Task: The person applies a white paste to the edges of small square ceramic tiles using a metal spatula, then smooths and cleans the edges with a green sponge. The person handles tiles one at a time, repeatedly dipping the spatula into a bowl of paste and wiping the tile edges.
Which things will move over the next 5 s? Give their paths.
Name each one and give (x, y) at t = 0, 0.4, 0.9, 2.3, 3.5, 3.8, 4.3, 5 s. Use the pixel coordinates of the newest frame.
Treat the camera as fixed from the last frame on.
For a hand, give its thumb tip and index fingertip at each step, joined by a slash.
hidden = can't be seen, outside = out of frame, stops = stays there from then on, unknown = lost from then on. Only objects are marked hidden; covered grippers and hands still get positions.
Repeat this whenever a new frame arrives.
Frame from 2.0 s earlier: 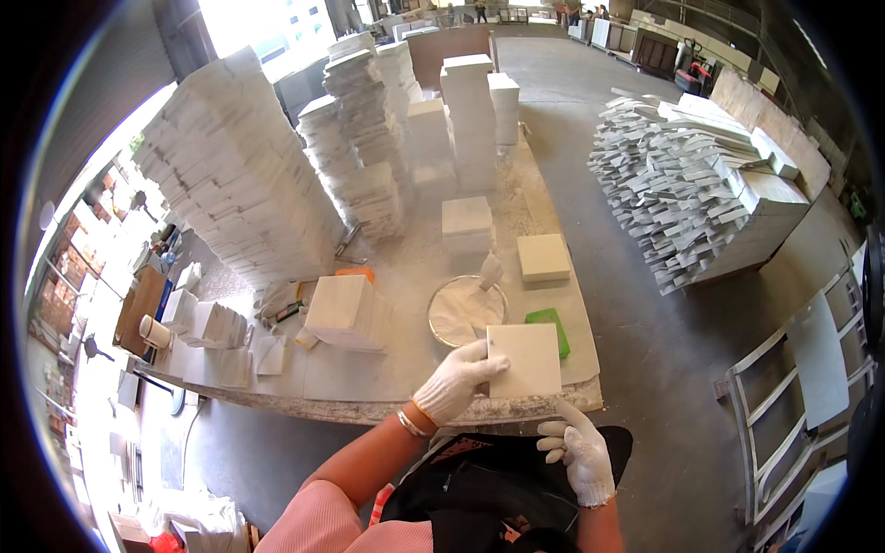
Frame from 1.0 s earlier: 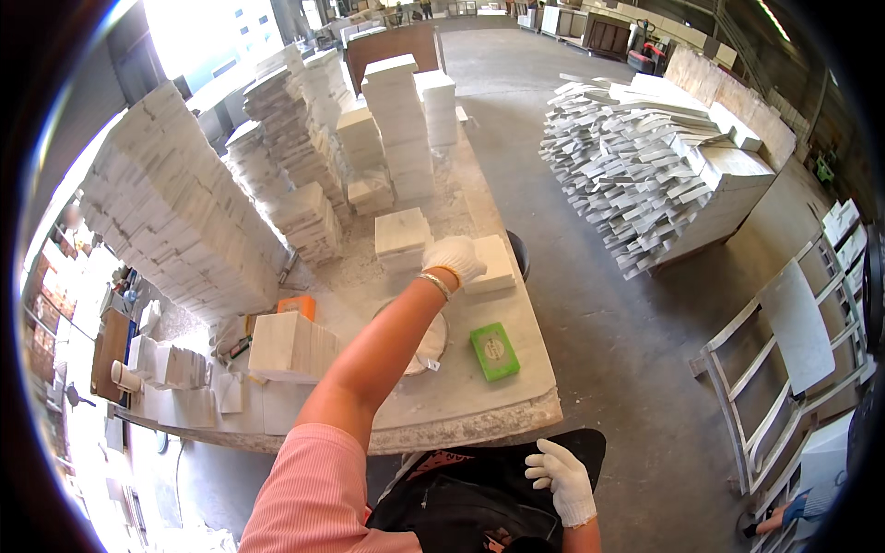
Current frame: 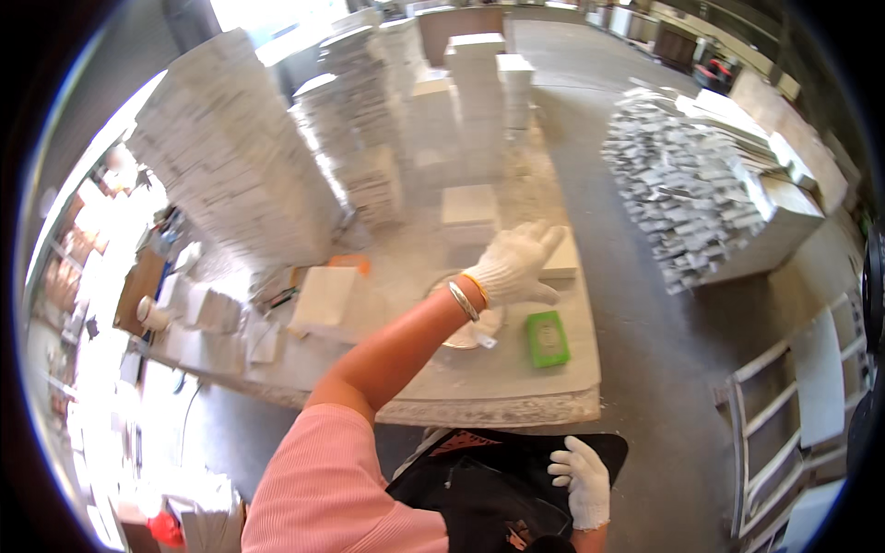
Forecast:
white square marble tile: (324, 296) (324, 296) (330, 297) (529, 448) (571, 472) (576, 472) (563, 466) (554, 449)
left hand: (549, 292)/(558, 229) (351, 307)/(312, 267) (357, 300)/(313, 256) (512, 467)/(529, 454) (545, 433)/(572, 459) (538, 457)/(562, 471) (545, 450)/(564, 446) (534, 440)/(549, 431)
right hand: (576, 454)/(570, 442) (555, 439)/(547, 425) (547, 444)/(539, 429) (542, 438)/(557, 400) (618, 456)/(598, 451) (620, 458)/(600, 451) (602, 458)/(587, 443) (533, 483)/(604, 444)

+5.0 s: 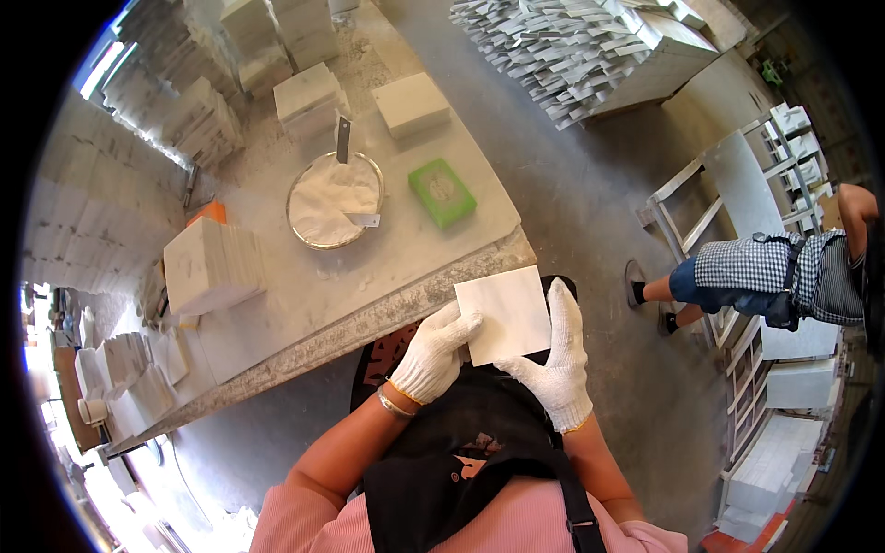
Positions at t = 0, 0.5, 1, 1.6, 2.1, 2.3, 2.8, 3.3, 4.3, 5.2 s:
white square marble tile: (503, 315) (509, 325) (518, 331) (512, 327) (516, 318) (518, 316) (483, 302) (451, 337) (350, 282) (345, 273)
flat steel spatula blade: (362, 220) (362, 220) (362, 220) (362, 220) (362, 220) (362, 220) (362, 220) (362, 220) (375, 214) (369, 200)
left hand: (476, 314)/(488, 298) (486, 327)/(497, 305) (453, 293)/(505, 309) (460, 294)/(499, 300) (469, 310)/(500, 312) (471, 311)/(503, 316) (468, 323)/(479, 306) (434, 334)/(451, 321) (339, 283)/(348, 260) (333, 272)/(345, 249)
right hand: (498, 362)/(557, 290) (558, 330)/(548, 304) (550, 334)/(542, 307) (544, 327)/(533, 307) (550, 319)/(536, 302) (553, 318)/(538, 301) (506, 337)/(496, 327) (476, 319)/(467, 299) (382, 216)/(388, 202) (394, 186)/(391, 182)

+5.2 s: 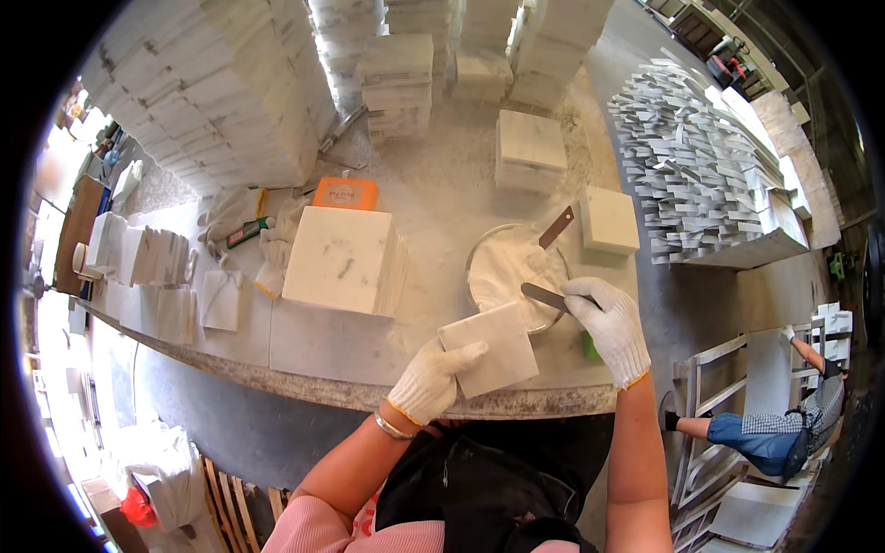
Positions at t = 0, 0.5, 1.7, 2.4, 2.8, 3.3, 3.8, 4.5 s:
flat steel spatula blade: (548, 297) (552, 306) (544, 305) (545, 303) (538, 312) (559, 308) stops
right hand: (574, 298)/(569, 289) (579, 311)/(572, 301) (567, 310)/(563, 299) (573, 314)/(571, 302) (567, 320)/(562, 309) (585, 314)/(581, 305) (604, 275)/(606, 265) (555, 230)/(560, 219)

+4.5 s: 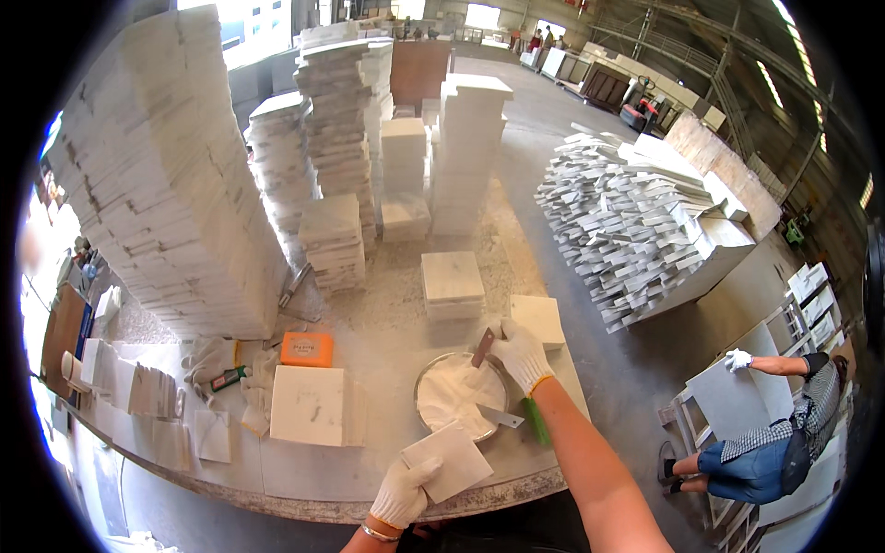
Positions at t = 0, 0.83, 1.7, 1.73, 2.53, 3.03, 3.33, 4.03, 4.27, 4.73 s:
small white glue bottle: (496, 336) (526, 423) (509, 436) (509, 436) (508, 436) (526, 414) (529, 367) (506, 368) stops
right hand: (489, 343)/(493, 332) (524, 437)/(521, 411) (515, 446)/(512, 423) (515, 446)/(511, 423) (515, 444)/(511, 423) (524, 421)/(524, 400) (527, 377)/(530, 360) (520, 404)/(526, 389) (500, 424)/(505, 406) (517, 401)/(511, 394)

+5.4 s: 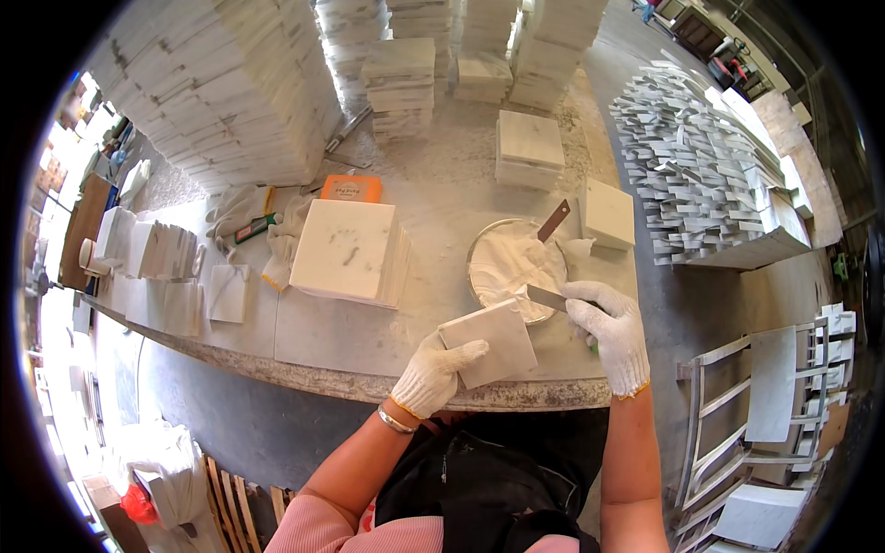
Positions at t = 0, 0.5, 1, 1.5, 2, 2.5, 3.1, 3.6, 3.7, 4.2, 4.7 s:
small white glue bottle: (578, 250) (578, 250) (578, 250) (578, 250) (578, 250) (599, 264) (585, 319) (560, 319) stops
right hand: (574, 304)/(564, 295) (571, 309)/(567, 296) (575, 308)/(572, 295) (576, 316)/(568, 306) (582, 271)/(584, 268) (593, 260)/(593, 253) (570, 334)/(576, 301) (550, 335)/(559, 301) stops

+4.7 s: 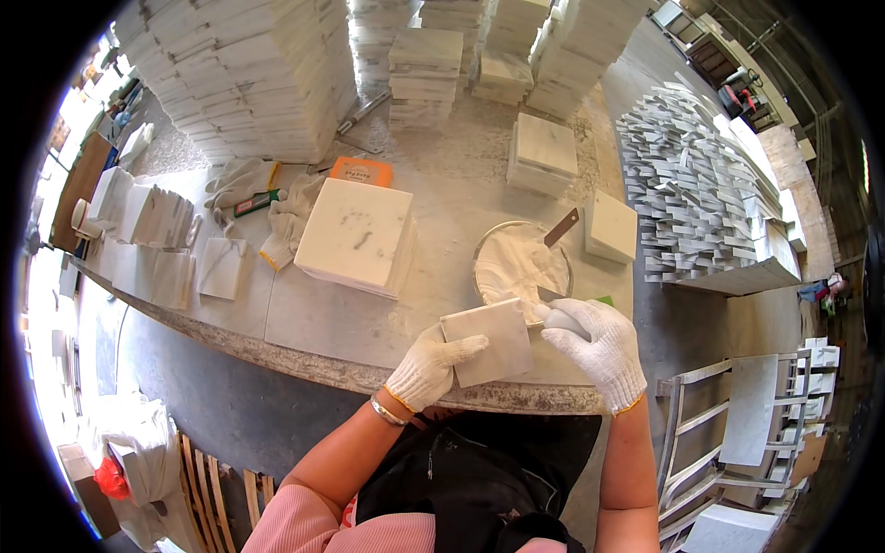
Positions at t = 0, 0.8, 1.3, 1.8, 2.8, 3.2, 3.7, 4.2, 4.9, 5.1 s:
white square marble tile: (487, 341) (487, 342) (486, 343) (478, 341) (466, 303) (475, 284) (475, 269) (529, 376) (557, 334) (564, 338)
flat steel spatula blade: (555, 296) (555, 296) (555, 296) (555, 296) (550, 294) (542, 276) (586, 319) (595, 338) (604, 358) (603, 364)
small white glue bottle: (564, 322) (564, 322) (611, 289) (572, 254) stops
left hand: (482, 341)/(491, 317) (484, 339)/(493, 318) (480, 342)/(489, 320) (470, 339)/(479, 317) (479, 289)/(473, 278) (494, 277)/(479, 265) (490, 274)/(479, 251) (538, 364)/(535, 356) (570, 330)/(581, 298) (572, 335)/(592, 297)
right hand: (552, 336)/(560, 308) (553, 334)/(561, 307) (602, 297)/(609, 276) (565, 260)/(577, 251) (556, 293)/(551, 284) (560, 284)/(554, 269) (598, 336)/(596, 321) (590, 308)/(582, 301) (607, 370)/(604, 366) (604, 380)/(602, 374)

